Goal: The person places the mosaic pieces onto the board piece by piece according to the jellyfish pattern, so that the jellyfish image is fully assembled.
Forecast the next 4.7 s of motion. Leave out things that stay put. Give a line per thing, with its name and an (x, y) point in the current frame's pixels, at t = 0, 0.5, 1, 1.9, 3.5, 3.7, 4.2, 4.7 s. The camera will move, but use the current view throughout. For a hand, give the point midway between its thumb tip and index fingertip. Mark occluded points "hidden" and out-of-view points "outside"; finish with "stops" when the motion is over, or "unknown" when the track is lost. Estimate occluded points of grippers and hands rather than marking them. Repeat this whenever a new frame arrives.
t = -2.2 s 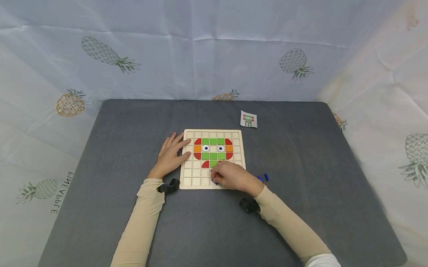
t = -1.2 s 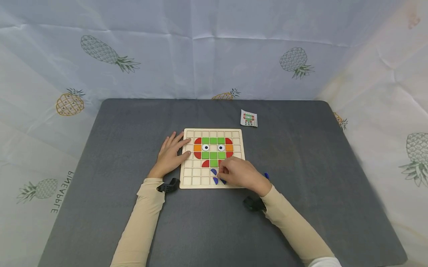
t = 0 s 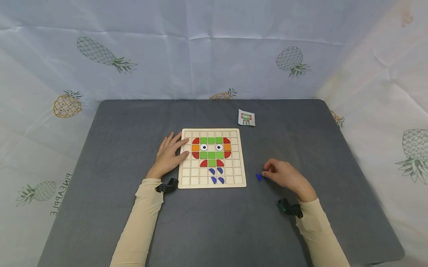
blue semicircle mosaic piece: (265, 174) (260, 164) (234, 150) (207, 160) (204, 171) stops
right hand: (265, 174) (258, 162) (233, 148) (205, 161) (213, 178) (214, 175) (214, 171) (206, 173)

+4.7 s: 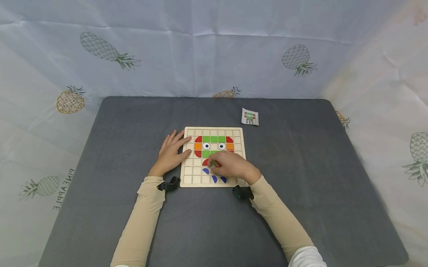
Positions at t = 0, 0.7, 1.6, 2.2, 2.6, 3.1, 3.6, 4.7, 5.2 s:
blue semicircle mosaic piece: (262, 177) (262, 177) (262, 177) (262, 176) (262, 176) (257, 170) (249, 155) (213, 159) (206, 176)
right hand: (208, 172) (213, 163) (260, 167) (263, 177) (262, 179) (257, 171) (248, 157) (212, 161) (204, 176)

